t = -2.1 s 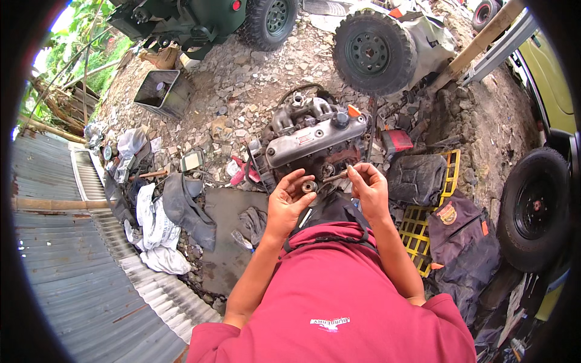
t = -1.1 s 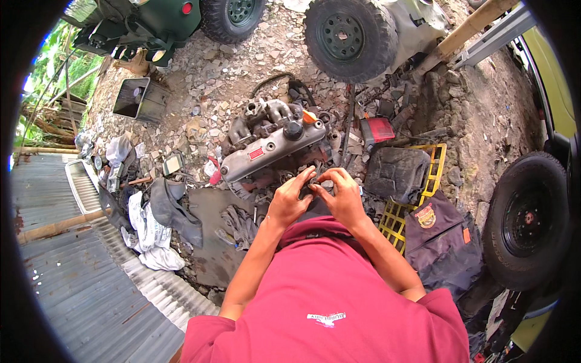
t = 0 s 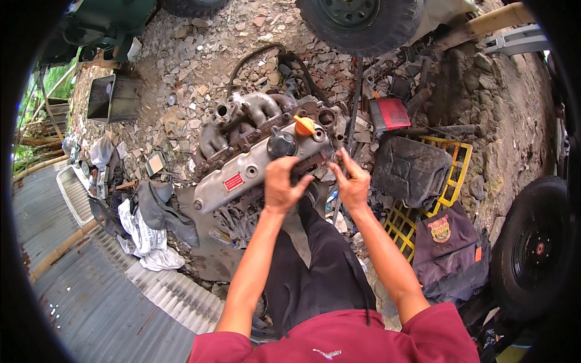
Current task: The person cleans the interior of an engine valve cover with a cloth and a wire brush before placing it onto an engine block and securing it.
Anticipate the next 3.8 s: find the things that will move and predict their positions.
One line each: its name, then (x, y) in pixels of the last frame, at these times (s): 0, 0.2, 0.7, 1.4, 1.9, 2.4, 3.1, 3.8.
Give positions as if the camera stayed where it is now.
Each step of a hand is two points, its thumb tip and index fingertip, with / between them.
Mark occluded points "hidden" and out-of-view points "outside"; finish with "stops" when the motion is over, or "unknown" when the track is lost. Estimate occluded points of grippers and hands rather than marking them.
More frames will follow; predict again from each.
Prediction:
long metal bolt: (329, 156) (326, 137) (317, 131) hidden hidden (316, 129) stops
round metal sealing washer: (329, 154) hidden hidden hidden hidden hidden (318, 134) (315, 132)
left hand: (313, 179)/(295, 158) (286, 170)/(258, 142) stops
right hand: (332, 166)/(341, 149) (325, 140)/(334, 123) (317, 140)/(318, 122) (317, 143)/(316, 125) (314, 140)/(315, 125) (320, 141)/(318, 129) (317, 137)/(321, 129) (323, 136)/(318, 129)

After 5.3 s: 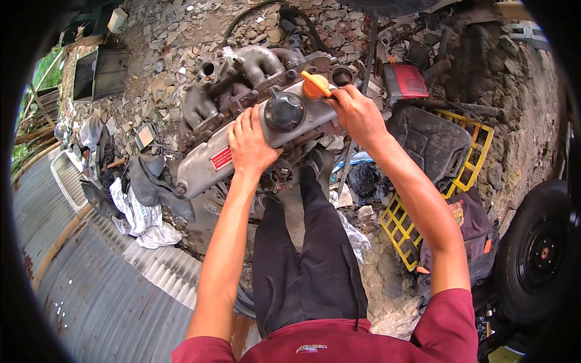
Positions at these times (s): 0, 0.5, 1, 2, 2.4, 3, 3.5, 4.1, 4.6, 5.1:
right hand: (330, 102)/(334, 95) (335, 100)/(335, 91) (337, 101)/(336, 92) (335, 102)/(338, 94) (335, 102)/(343, 95) (338, 99)/(335, 86) (342, 101)/(335, 89) (346, 103)/(339, 88) (342, 104)/(338, 91) (341, 102)/(342, 89)

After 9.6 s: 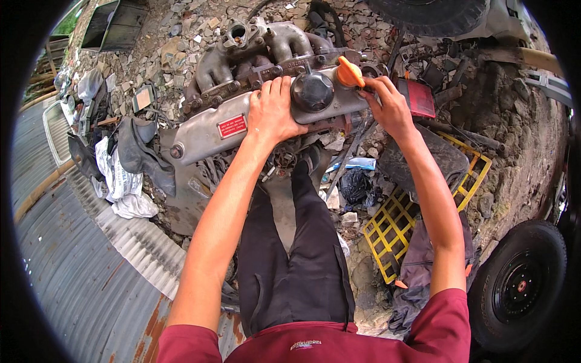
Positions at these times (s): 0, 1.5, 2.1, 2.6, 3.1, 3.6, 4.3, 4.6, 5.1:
silver engine valve cover: (271, 112) (276, 109) (271, 111) (267, 116) (269, 119) (257, 115) stops
metal bolt with round washer: (177, 151) (177, 151) (177, 151) (177, 151) (177, 151) (177, 151) (189, 145) (188, 144) (193, 143)
left hand: (301, 127)/(287, 77) (309, 124)/(291, 75) (303, 124)/(288, 77) (298, 127)/(287, 78) (304, 127)/(289, 77) (290, 132)/(280, 98) (196, 149)/(185, 137) (196, 151)/(186, 135) (200, 153)/(190, 133)
right hand: (361, 92)/(368, 85) (370, 86)/(375, 79) (366, 94)/(370, 84) (362, 100)/(370, 99) (361, 96)/(369, 86) (339, 136)/(336, 139) (233, 173)/(234, 173) (219, 165)/(220, 162) (206, 146)/(204, 138)

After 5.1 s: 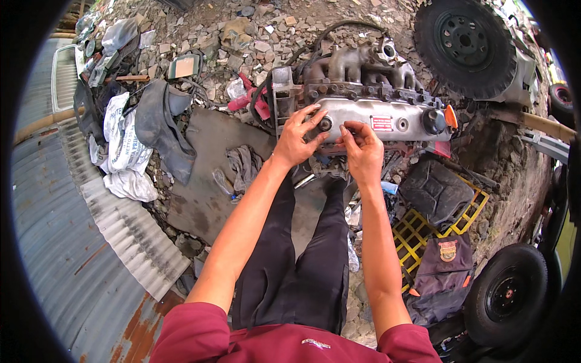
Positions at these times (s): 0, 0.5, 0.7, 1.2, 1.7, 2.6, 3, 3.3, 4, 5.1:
silver engine valve cover: (379, 122) (379, 122) (379, 122) (379, 122) (379, 122) (375, 120) (374, 122) (371, 121) (383, 122) (396, 121)
metal bolt with round washer: (324, 123) (323, 124) (323, 123) (327, 124) (325, 122) (325, 123) (324, 124) (324, 124) (325, 125) (305, 125)
left hand: (325, 136)/(326, 113) (326, 134)/(328, 113) (328, 136)/(326, 112) (333, 147)/(328, 112) (326, 134)/(328, 113) (325, 149)/(307, 107) (328, 150)/(311, 116) (310, 138)/(303, 117) (330, 132)/(326, 120) (312, 115)/(306, 111)
right hand: (346, 132)/(344, 123) (332, 131)/(329, 121) (331, 131)/(327, 122) (332, 131)/(332, 122) (331, 131)/(330, 122) (326, 128)/(338, 125) (321, 124)/(340, 122) (317, 135)/(342, 139) (440, 142)/(446, 140) (444, 130)/(449, 124)

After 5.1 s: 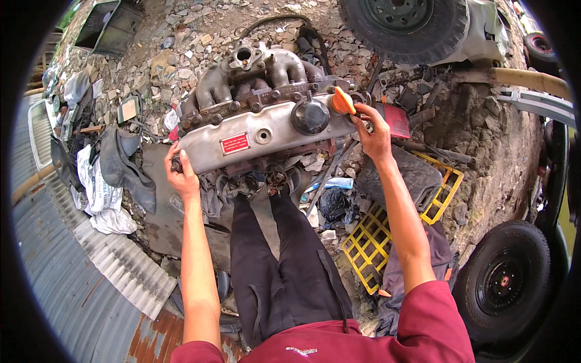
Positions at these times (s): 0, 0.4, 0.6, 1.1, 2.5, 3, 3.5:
left hand: (183, 152)/(180, 148) (183, 151)/(180, 148) (183, 150)/(179, 146) (185, 152)/(169, 149) (298, 151)/(281, 106) stops

